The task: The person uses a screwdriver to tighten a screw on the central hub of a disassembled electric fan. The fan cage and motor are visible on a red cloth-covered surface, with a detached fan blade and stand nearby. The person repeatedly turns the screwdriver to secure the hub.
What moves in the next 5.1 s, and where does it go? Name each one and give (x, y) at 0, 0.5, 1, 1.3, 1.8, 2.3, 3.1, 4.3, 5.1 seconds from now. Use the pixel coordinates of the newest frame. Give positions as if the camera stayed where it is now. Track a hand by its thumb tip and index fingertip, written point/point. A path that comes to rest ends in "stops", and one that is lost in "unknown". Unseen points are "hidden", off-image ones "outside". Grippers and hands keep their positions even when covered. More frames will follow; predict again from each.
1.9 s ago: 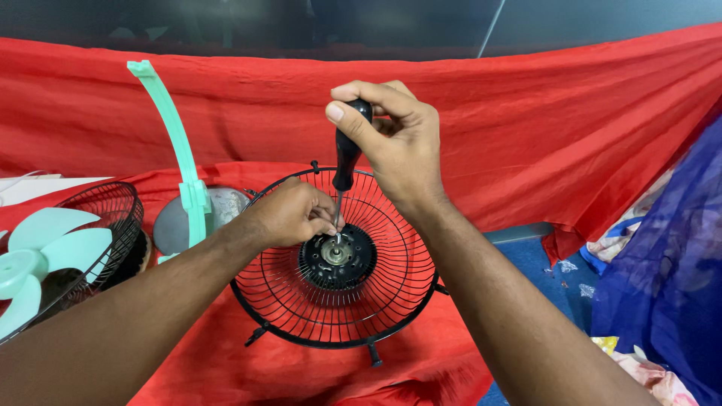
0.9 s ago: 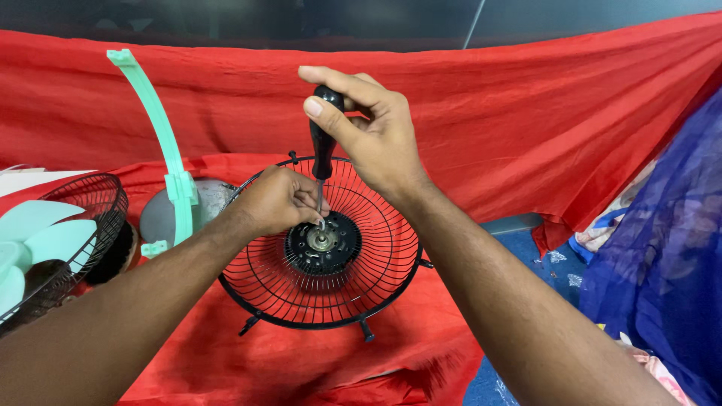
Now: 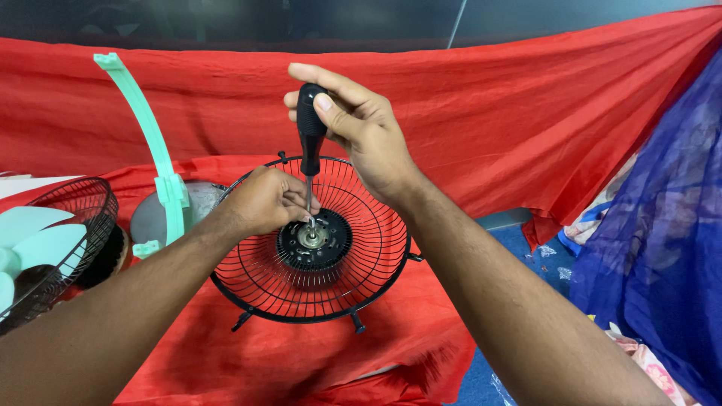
left hand: (306, 219)/(313, 210) (307, 221)/(310, 213) (303, 218)/(310, 216) (309, 217)/(317, 209) (305, 217)/(319, 209) (308, 212)/(318, 207) (303, 224)/(320, 211) (308, 228)/(300, 225) (307, 223)/(314, 215)
right hand: (320, 104)/(299, 72) (298, 114)/(299, 72) (313, 124)/(298, 78) (321, 98)/(302, 70) (321, 101)/(306, 71) (311, 97)/(309, 65) (292, 104)/(286, 71) (306, 107)/(286, 84) (291, 109)/(291, 76)

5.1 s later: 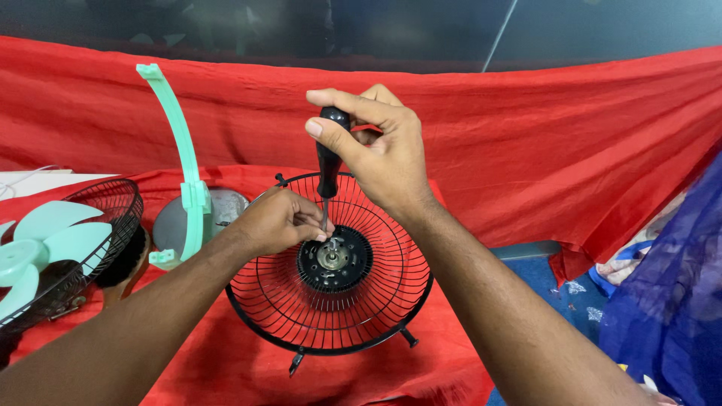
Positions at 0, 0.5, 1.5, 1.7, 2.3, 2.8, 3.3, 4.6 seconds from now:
left hand: (321, 239)/(329, 231) (319, 245)/(331, 235) (315, 237)/(319, 227) (315, 239)/(315, 226) (318, 234)/(327, 230) (318, 234)/(331, 226) (315, 235)/(327, 231) (318, 240)/(324, 231)
right hand: (311, 128)/(314, 95) (336, 134)/(312, 107) (333, 128)/(333, 107) (330, 133)/(321, 111) (326, 126)/(326, 103) (342, 129)/(322, 105) (331, 123)/(327, 105) (332, 108)/(331, 111)

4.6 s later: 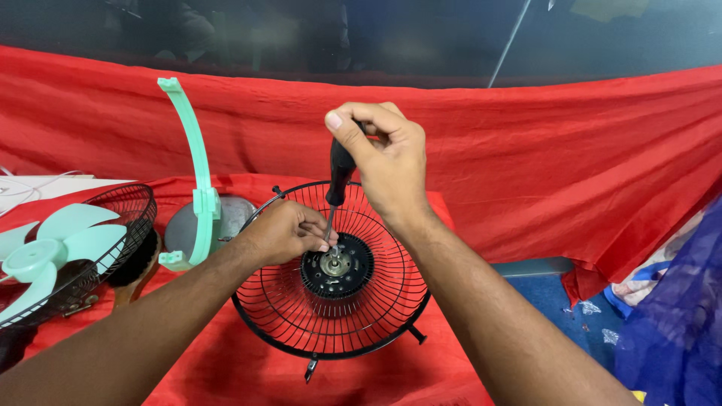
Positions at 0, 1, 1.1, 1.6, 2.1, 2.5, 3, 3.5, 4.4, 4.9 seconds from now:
left hand: (323, 249)/(329, 240) (325, 250)/(330, 241) (326, 251)/(331, 243) (319, 243)/(320, 240) (325, 254)/(334, 246) (325, 254)/(340, 240) (269, 258)/(254, 209) (283, 234)/(308, 198) (350, 270)/(330, 259) (331, 258)/(338, 254)
right hand: (337, 123)/(336, 125) (323, 120)/(322, 101) (322, 127)/(329, 110) (331, 143)/(327, 119) (340, 136)/(337, 107) (339, 135)/(340, 105) (338, 137)/(337, 108) (337, 135)/(338, 107) (317, 143)/(318, 114) (319, 144)/(320, 112)

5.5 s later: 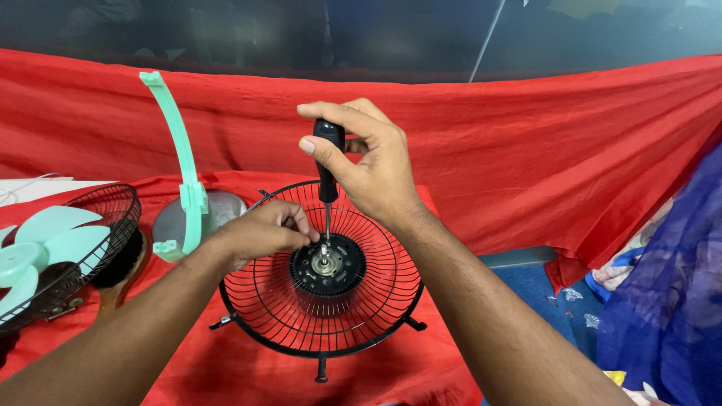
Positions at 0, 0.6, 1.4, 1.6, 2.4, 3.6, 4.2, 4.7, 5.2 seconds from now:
black-handled screwdriver: (328, 184) (327, 186) (318, 191) (316, 192) (324, 187) (317, 187) (319, 187) (328, 187) (310, 194)
left hand: (309, 243)/(311, 235) (322, 246)/(317, 242) (325, 245)/(328, 244) (325, 246)/(329, 245) (324, 251)/(319, 247) (331, 255)/(326, 250) (326, 257)/(325, 249) stops
right hand: (303, 143)/(304, 111) (299, 152)/(302, 113) (291, 167)/(281, 124) (300, 160)/(285, 122) (293, 151)/(307, 116) (310, 148)/(292, 128) (308, 141)/(294, 113) (310, 142)/(314, 125) (307, 133)/(281, 121)

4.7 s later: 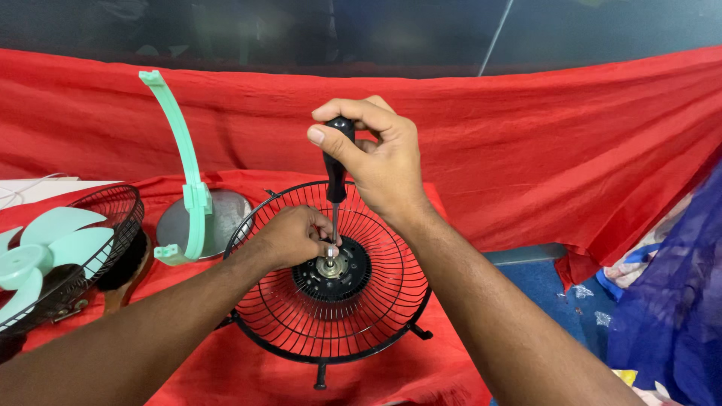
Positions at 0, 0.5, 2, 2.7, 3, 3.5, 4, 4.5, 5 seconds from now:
black-handled screwdriver: (336, 184) (318, 192) (334, 185) (333, 189) (338, 184) (331, 190) (330, 192) (334, 186) (340, 178)
right hand: (318, 138)/(322, 121) (315, 129)/(289, 117) (314, 131)/(318, 119) (338, 130)/(313, 114) (319, 132)/(321, 112) (311, 151)/(302, 123) (325, 145)/(303, 127) (310, 140)/(312, 121) (357, 115)/(333, 104)

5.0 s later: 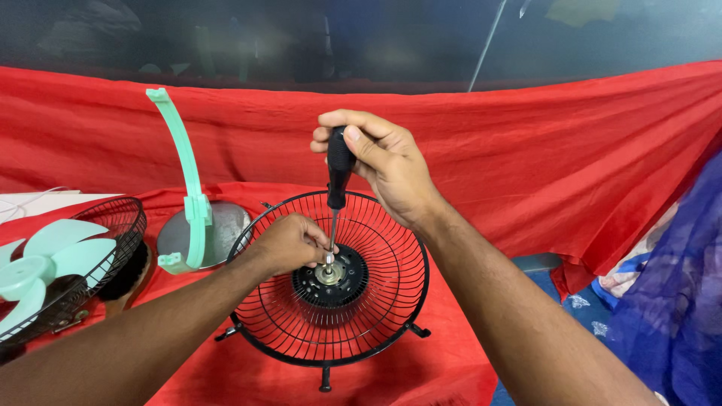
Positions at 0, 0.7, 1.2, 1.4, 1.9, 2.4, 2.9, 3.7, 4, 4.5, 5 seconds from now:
black-handled screwdriver: (337, 191) (330, 199) (331, 191) (330, 189) (322, 193) (327, 194) (330, 195) (350, 214) (345, 215) (430, 161) (423, 215)
left hand: (328, 257)/(331, 256) (326, 259)/(330, 253) (331, 260)/(333, 252) (331, 262)/(330, 255) (331, 263)/(334, 261) (337, 265)/(328, 261) (336, 262)/(334, 259) (328, 253)/(336, 249) (325, 253)/(330, 250) (288, 246)/(293, 224) (248, 261)/(273, 216)
right hand: (352, 131)/(329, 121) (331, 151)/(314, 132) (308, 138)/(312, 120) (309, 137)/(311, 121) (317, 131)/(291, 121) (305, 140)/(297, 123) (334, 136)/(308, 122) (361, 155)/(343, 140) (346, 159)/(330, 144) (427, 90)/(423, 84) (408, 233)/(408, 212)

